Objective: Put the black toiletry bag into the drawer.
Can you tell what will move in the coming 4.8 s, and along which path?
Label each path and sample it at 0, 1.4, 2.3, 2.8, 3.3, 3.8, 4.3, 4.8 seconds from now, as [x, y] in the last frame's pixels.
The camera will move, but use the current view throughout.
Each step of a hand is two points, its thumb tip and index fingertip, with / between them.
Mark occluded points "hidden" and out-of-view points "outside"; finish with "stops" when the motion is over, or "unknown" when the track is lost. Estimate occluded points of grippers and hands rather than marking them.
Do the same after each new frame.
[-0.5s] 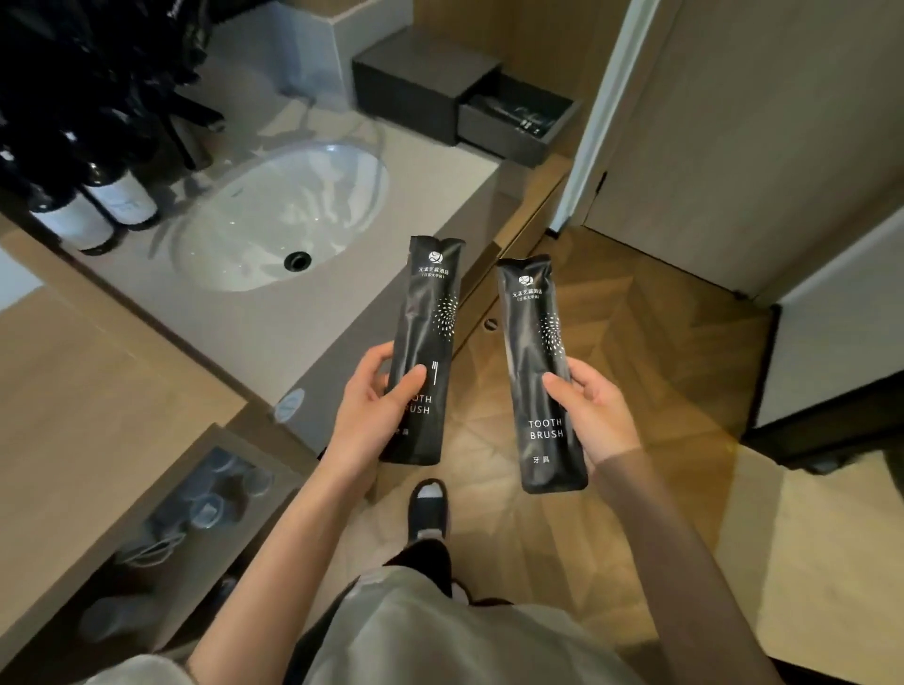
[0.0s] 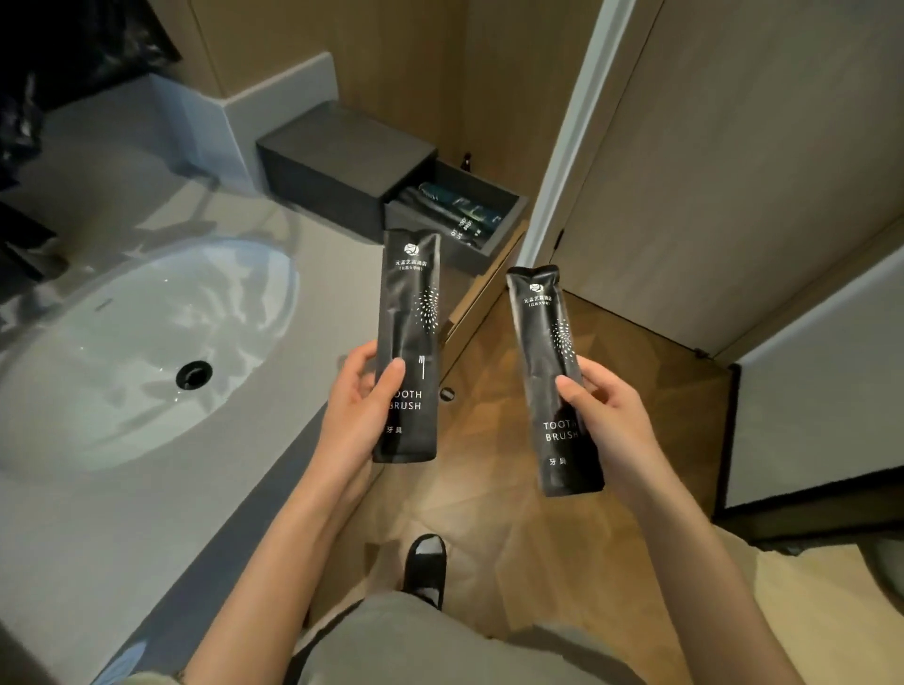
black toothbrush packet: [555, 381] [462, 204] [455, 214] [466, 202] stops
black toothbrush packet: [408, 346] [440, 200] [444, 206] [462, 188] [500, 180] [495, 189] [476, 200] [519, 167]
left hand: [402, 361]/[400, 342] [442, 206]/[427, 207] [447, 220]/[441, 208] [466, 201]/[456, 187] [470, 189]/[450, 177] [481, 222]/[443, 195] [485, 226]/[440, 197] [493, 229]/[451, 185]
right hand: [557, 379]/[547, 357] [465, 198]/[444, 183] [461, 210]/[435, 189] [473, 162]/[454, 159] [493, 156]/[476, 146] [483, 170]/[469, 165] [468, 173]/[445, 166] [509, 148]/[490, 125]

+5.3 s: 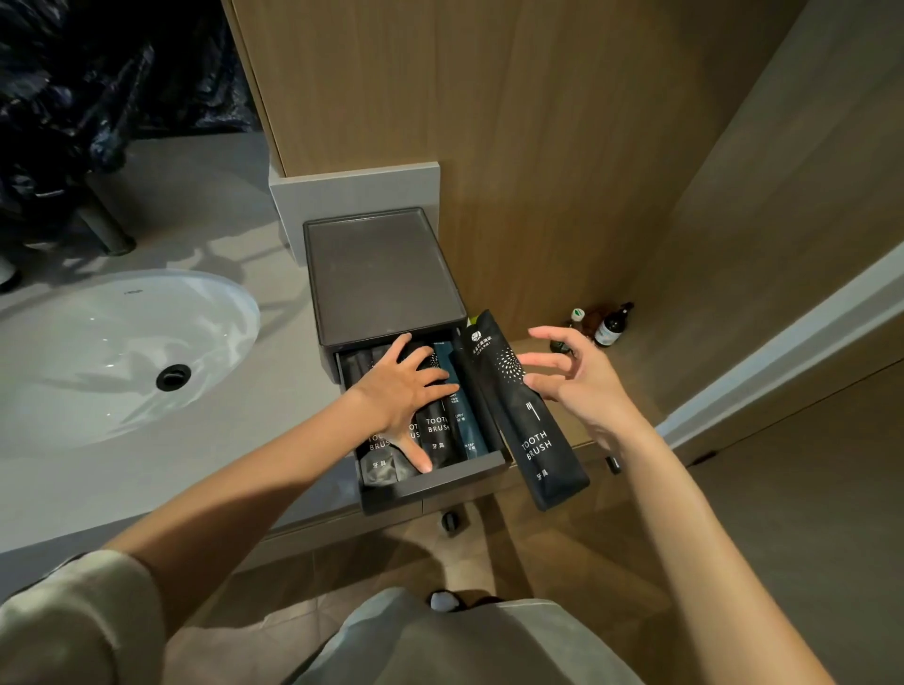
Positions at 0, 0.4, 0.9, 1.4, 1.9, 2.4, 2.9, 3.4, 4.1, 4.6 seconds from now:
black toothbrush packet: [520, 410] [496, 421] [467, 408] [449, 402] stops
dark gray amenity box drawer: [420, 421] [420, 421] [420, 421] [420, 421] [420, 421] [420, 421] [420, 421] [420, 421] [417, 412] [406, 380]
left hand: [435, 466]/[461, 376] [426, 470]/[448, 379] [423, 467]/[419, 373] [421, 464]/[413, 374] [422, 462]/[412, 374] [418, 447]/[408, 369] [407, 447]/[393, 372] [391, 438]/[383, 379] [380, 526]/[381, 488] [365, 464]/[358, 387]
right hand: [528, 384]/[528, 337] [498, 397]/[499, 354] [477, 384]/[478, 351] [433, 385]/[429, 362] [435, 432]/[424, 368] [433, 408]/[426, 366] [420, 450]/[402, 360] [420, 427]/[410, 362] [460, 477]/[451, 455] [447, 419]/[431, 366]

